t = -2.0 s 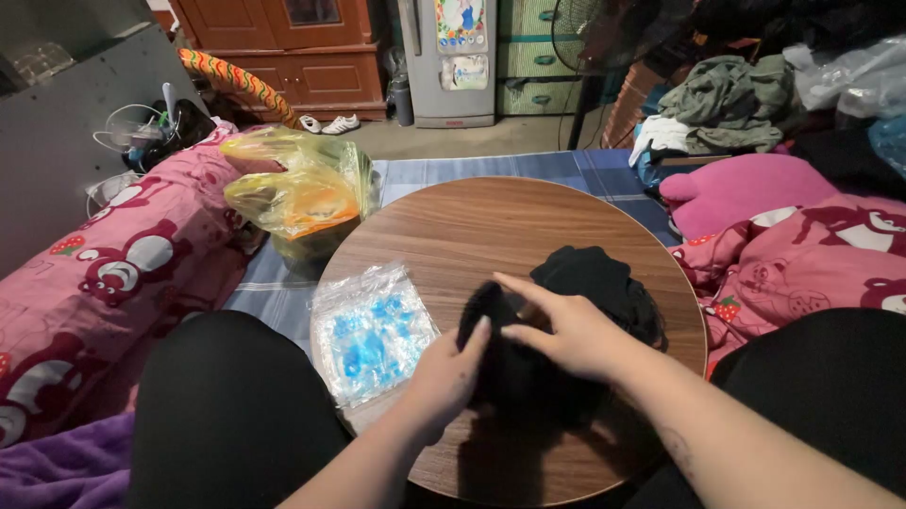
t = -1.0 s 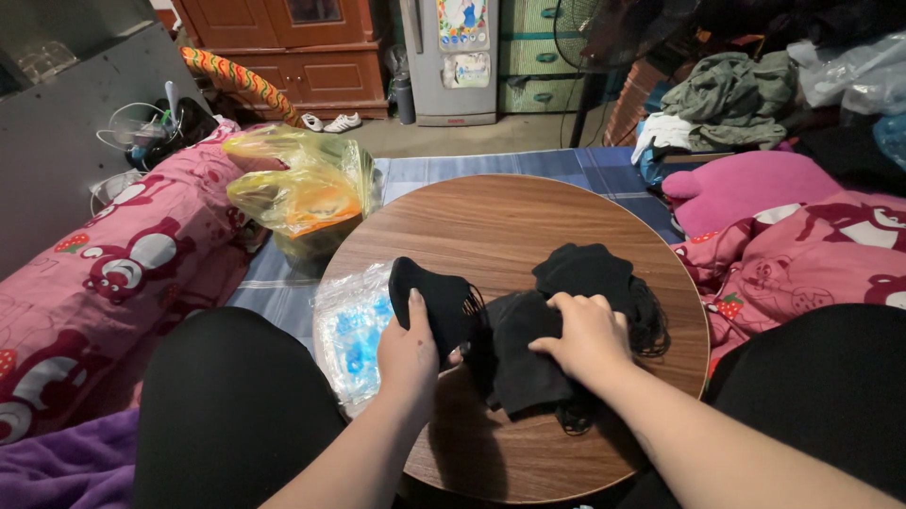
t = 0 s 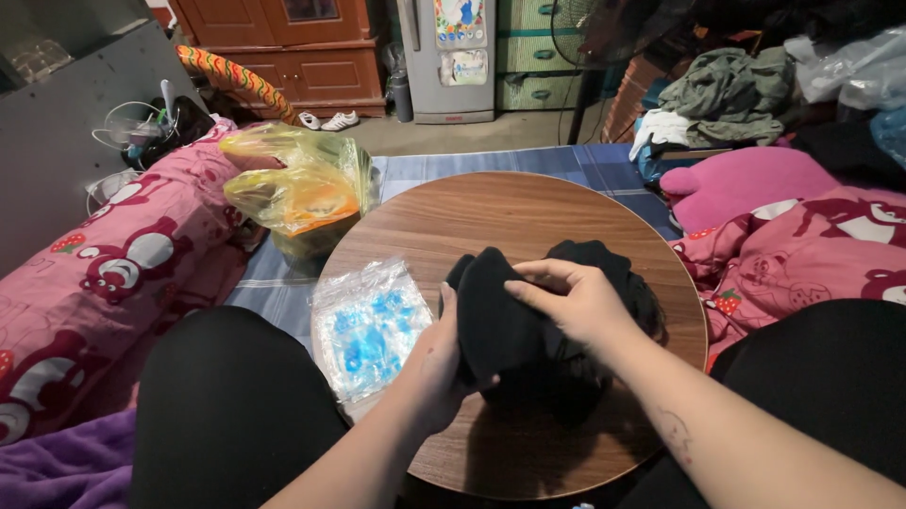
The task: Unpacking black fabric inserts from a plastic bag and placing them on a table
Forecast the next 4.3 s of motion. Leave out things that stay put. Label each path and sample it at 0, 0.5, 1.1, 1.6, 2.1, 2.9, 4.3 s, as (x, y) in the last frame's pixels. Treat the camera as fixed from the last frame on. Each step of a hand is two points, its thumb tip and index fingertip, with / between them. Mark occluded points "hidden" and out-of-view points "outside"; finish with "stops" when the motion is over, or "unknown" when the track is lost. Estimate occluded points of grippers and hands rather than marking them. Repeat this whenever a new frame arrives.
stack of black fabric masks: (460, 304) (489, 337) (492, 335) (485, 319) (432, 301) (441, 304) (474, 337)
black fabric mask: hidden hidden hidden hidden (523, 346) (529, 346) (499, 323)
left hand: (447, 279)/(498, 303) (426, 290)/(503, 313) (495, 308)/(507, 329) (471, 298)/(490, 321) (418, 287)/(435, 312) (427, 291)/(444, 317) (434, 283)/(508, 302)
right hand: (510, 290)/(505, 274) (503, 301)/(501, 284) (497, 303)/(487, 289) (506, 329)/(504, 295) (508, 365)/(524, 308) (531, 340)/(544, 316) (507, 296)/(504, 288)

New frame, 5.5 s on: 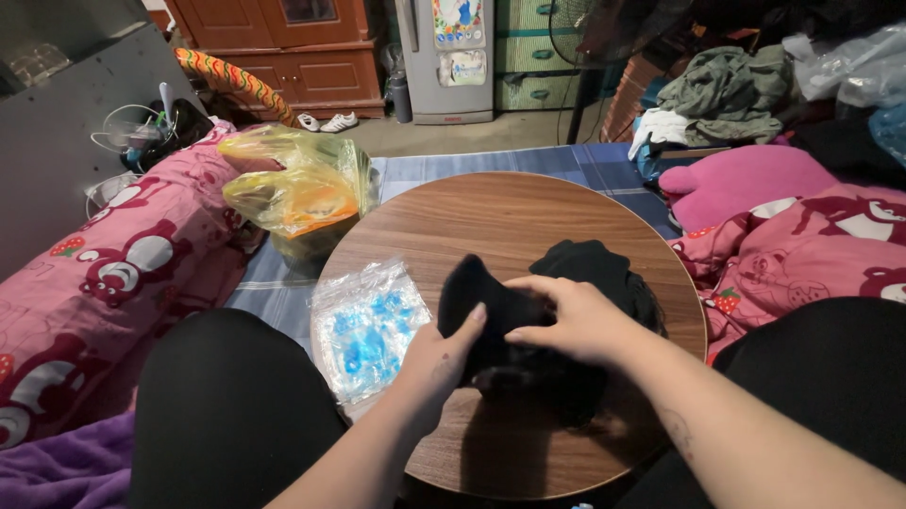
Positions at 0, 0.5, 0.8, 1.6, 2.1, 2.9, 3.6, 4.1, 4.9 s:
stack of black fabric masks: (486, 318) (428, 298) (423, 305) (430, 307) (446, 302) (491, 332) (497, 347) (495, 334) (434, 307)
black fabric mask: hidden (517, 343) (517, 343) (539, 298) (500, 306) (496, 325) hidden hidden hidden
left hand: (483, 306)/(491, 321) (425, 292)/(441, 305) (417, 297)/(433, 318) (426, 297)/(441, 315) (460, 291)/(483, 317) (489, 305)/(504, 326) (504, 322)/(498, 358) (492, 315)/(491, 348) (425, 291)/(445, 316)
right hand: (510, 340)/(501, 290) (521, 349)/(534, 304) (519, 366)/(538, 303) (552, 285)/(560, 280) (516, 278)/(515, 267) (502, 298)/(505, 285) (487, 312)/(471, 277) (495, 325)/(498, 260) (518, 374)/(541, 312)

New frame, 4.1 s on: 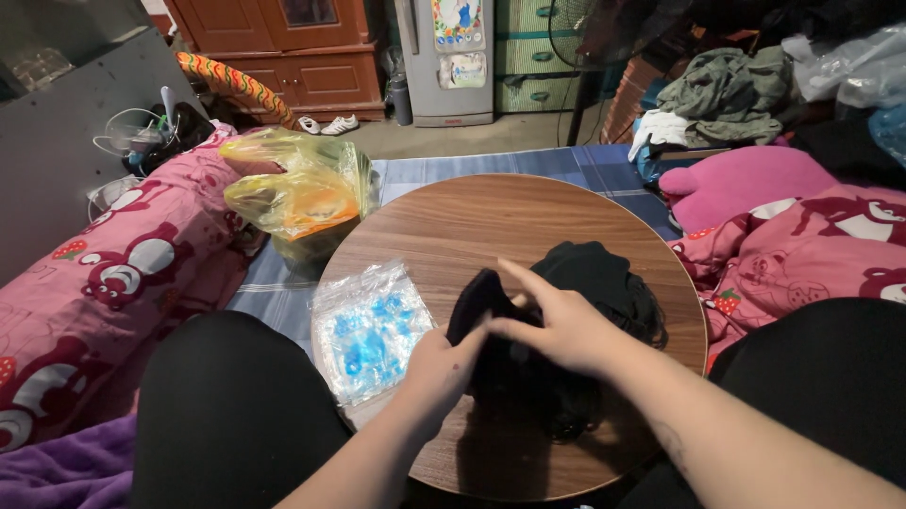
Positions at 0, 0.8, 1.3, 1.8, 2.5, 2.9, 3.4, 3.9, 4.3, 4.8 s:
stack of black fabric masks: (495, 335) (434, 309) (440, 311) (448, 314) (483, 340) (496, 333) (497, 341) (503, 347) (502, 328) (493, 332)
black fabric mask: hidden (517, 344) (529, 331) (552, 266) (502, 324) (499, 327) hidden hidden hidden hidden
left hand: (493, 316)/(491, 349) (426, 292)/(446, 317) (429, 295)/(450, 324) (436, 292)/(458, 325) (439, 282)/(511, 310) (495, 313)/(503, 331) (496, 317)/(501, 336) (496, 340)/(492, 334) (494, 311)/(499, 338) (489, 313)/(499, 333)
right hand: (495, 326)/(498, 261) (518, 375)/(541, 313) (536, 323)/(549, 314) (575, 255)/(569, 250) (506, 295)/(500, 281) (502, 301)/(501, 288) (499, 306)/(493, 275) (481, 328)/(473, 290) (502, 356)/(501, 317) (512, 336)/(500, 295)

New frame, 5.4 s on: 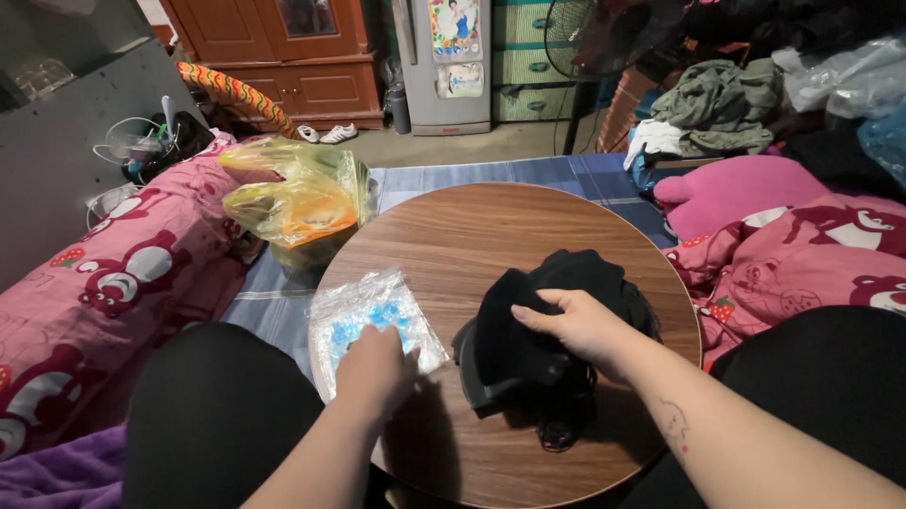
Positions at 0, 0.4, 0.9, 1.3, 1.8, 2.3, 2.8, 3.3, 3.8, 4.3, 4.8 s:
stack of black fabric masks: (515, 334) (516, 340) (514, 345) (501, 369) (525, 320) (528, 316) (555, 343) (546, 333) (510, 359) (522, 366) (534, 376)
clear plastic bag with blue print: (371, 335) (373, 339) (400, 327) (458, 342) (454, 325) (464, 342) (463, 303) (433, 290) (461, 324) (479, 310) (456, 310)
left hand: (422, 355)/(393, 355) (384, 394)/(394, 390) (428, 344)/(426, 342) (485, 361)/(489, 330) (435, 315)/(436, 339) (457, 317)/(486, 383) (416, 298)/(425, 307) (370, 275)/(398, 266) (462, 320)/(475, 309) (467, 328)/(484, 311) (478, 345)/(481, 309)
right hand: (507, 318)/(504, 313) (510, 317)/(503, 320) (512, 311)/(497, 322) (485, 334)/(480, 345) (523, 293)/(520, 306) (527, 287)/(515, 300) (536, 312)/(524, 327) (531, 314)/(532, 311) (498, 349)/(486, 339) (504, 341)/(501, 349) (509, 351)/(506, 356)

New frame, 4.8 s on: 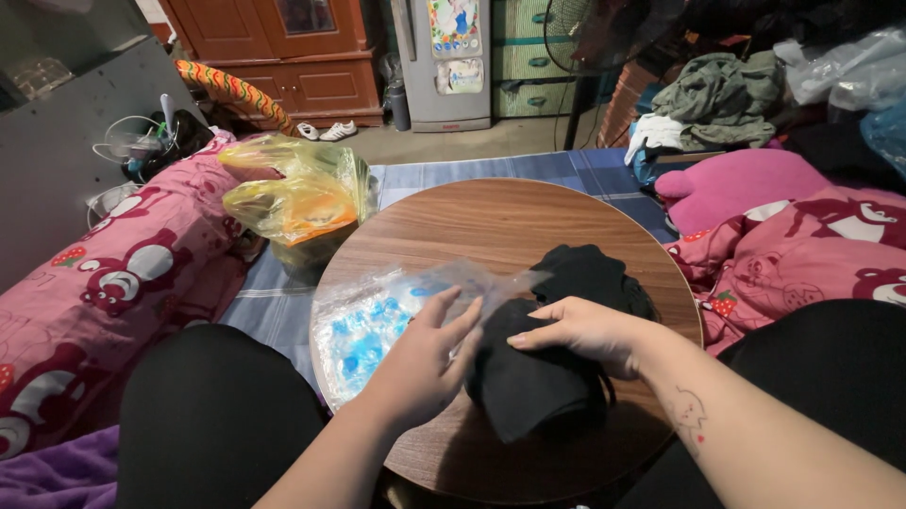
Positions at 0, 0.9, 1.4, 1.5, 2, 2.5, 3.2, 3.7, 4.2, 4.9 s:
stack of black fabric masks: (535, 370) (537, 340) (540, 372) (540, 372) (531, 344) (516, 337) (488, 309) (509, 311) (514, 327) (499, 326)
clear plastic bag with blue print: (456, 304) (459, 277) (459, 292) (457, 285) (474, 290) (478, 302) (488, 303) (512, 306) (519, 320) (504, 321)
left hand: (478, 340)/(482, 304) (491, 345)/(502, 302) (482, 333)/(497, 302) (481, 332)/(497, 299) (502, 349)/(514, 307) (492, 329)/(504, 299) (537, 355)/(549, 319) (538, 358)/(536, 323) (463, 287)/(463, 303) (467, 291)/(471, 304)
right hand: (510, 346)/(507, 351) (525, 313)/(512, 316) (523, 345)/(504, 344) (521, 347)/(508, 346) (517, 303)/(511, 307) (512, 304)/(513, 301) (547, 297)/(566, 283) (519, 295)/(581, 264) (490, 301)/(528, 253) (528, 272)/(554, 237)

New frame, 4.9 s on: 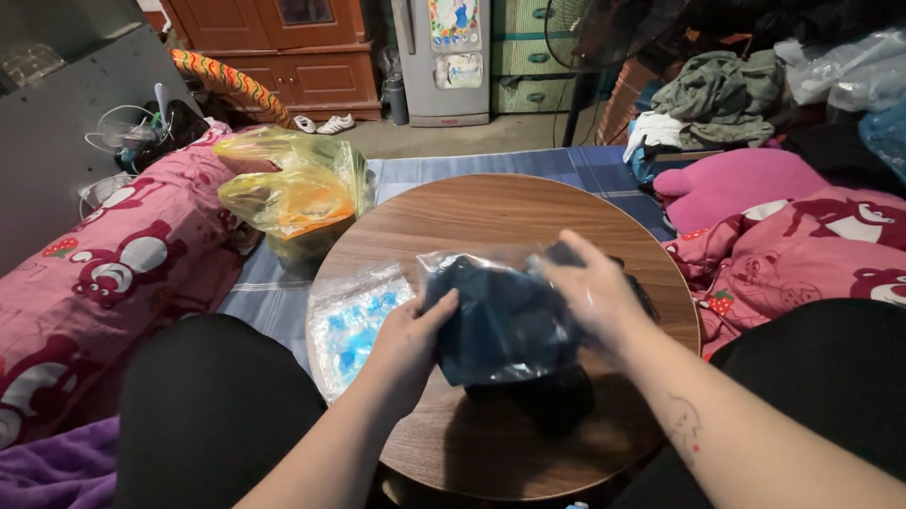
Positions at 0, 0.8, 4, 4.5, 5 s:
stack of black fabric masks: (498, 322) (490, 285) hidden hidden hidden
clear plastic bag with blue print: (503, 317) (500, 266) hidden hidden hidden
left hand: (466, 286)/(470, 299) (461, 297)/(466, 283) (457, 345)/(469, 345) (455, 345)/(471, 345) (458, 348)/(476, 353)
right hand: (528, 268)/(554, 233) (546, 248)/(535, 244) unknown

